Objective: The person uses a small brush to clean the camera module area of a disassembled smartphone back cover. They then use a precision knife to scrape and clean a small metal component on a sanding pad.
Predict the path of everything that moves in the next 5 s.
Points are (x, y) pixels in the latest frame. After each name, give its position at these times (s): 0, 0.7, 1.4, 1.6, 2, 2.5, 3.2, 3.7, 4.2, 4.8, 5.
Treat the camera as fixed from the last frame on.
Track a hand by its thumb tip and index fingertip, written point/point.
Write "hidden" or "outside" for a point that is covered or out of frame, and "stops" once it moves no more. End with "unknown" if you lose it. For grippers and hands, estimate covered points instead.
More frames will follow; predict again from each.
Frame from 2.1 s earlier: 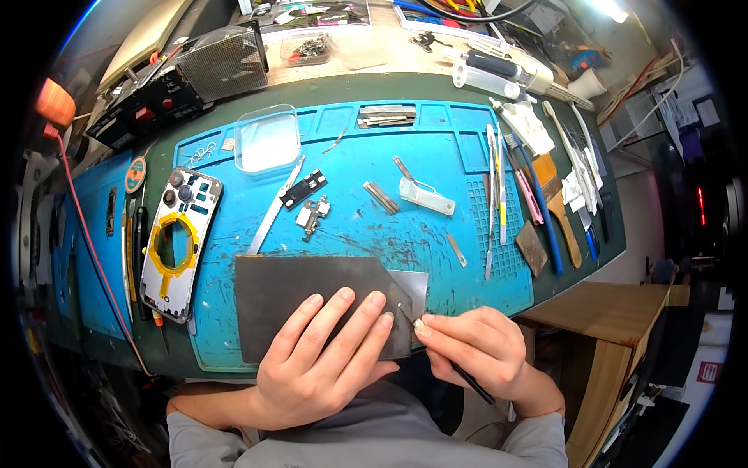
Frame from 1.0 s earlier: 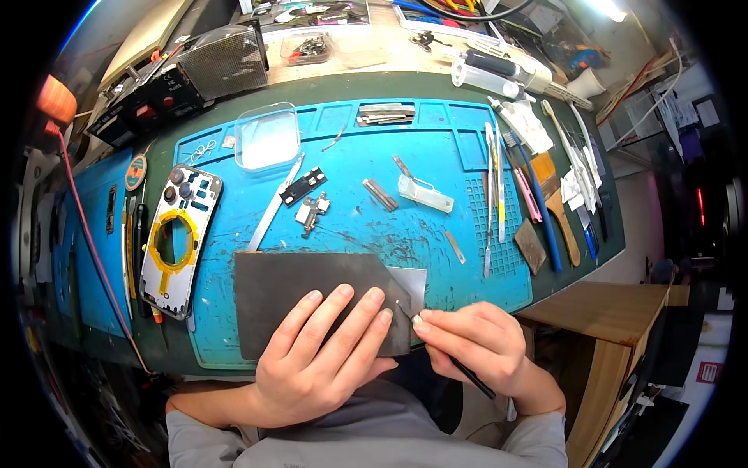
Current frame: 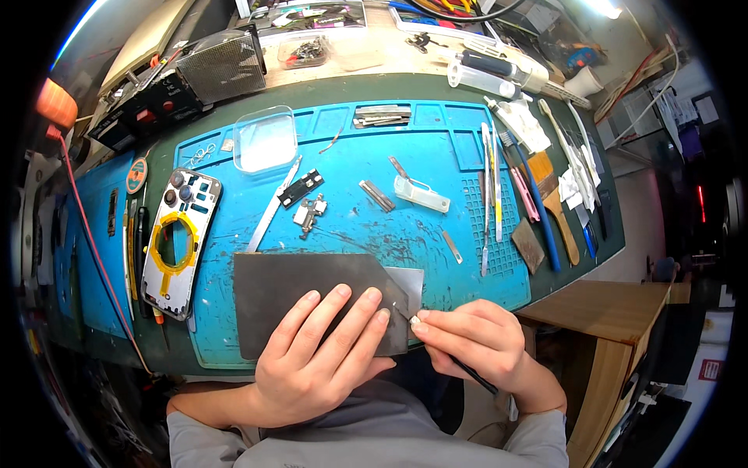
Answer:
black-handled precision knife: (449, 353) (478, 346) (462, 316) stops
right hand: (432, 342)/(419, 330) (508, 419)/(476, 306) (454, 328)/(416, 305) (456, 329)/(416, 305) (459, 327)/(416, 304) (455, 324)/(413, 302) (453, 326)/(413, 304) stops

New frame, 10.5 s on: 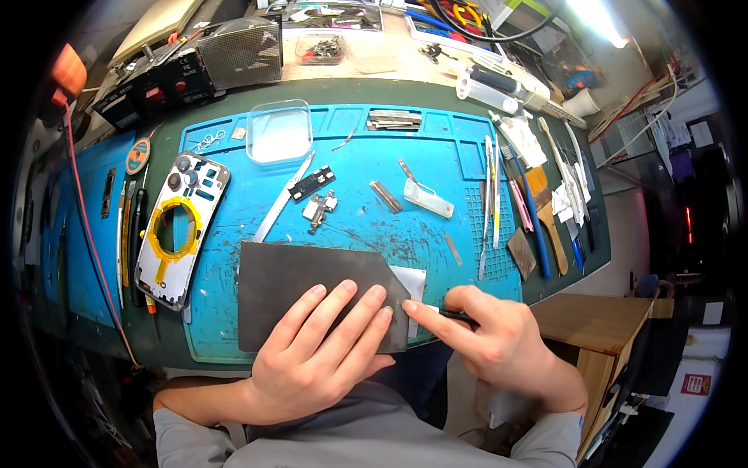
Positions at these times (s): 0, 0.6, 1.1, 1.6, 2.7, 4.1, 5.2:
black-handled precision knife: (460, 314) (464, 315) (457, 313) (455, 313) (453, 313) (456, 312) (456, 356)

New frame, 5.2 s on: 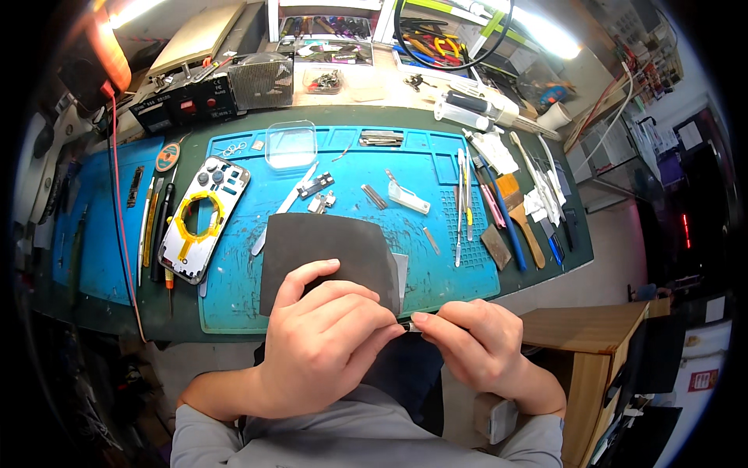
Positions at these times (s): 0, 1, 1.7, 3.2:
black-handled precision knife: (438, 332) (452, 312) (450, 309) (457, 260)
left hand: (391, 330)/(381, 326) (372, 325)/(369, 293) (377, 328)/(368, 297) (383, 327)/(374, 296)
right hand: (434, 332)/(417, 315) (436, 316)/(435, 289) (438, 318)/(434, 288) (396, 267)/(399, 264)

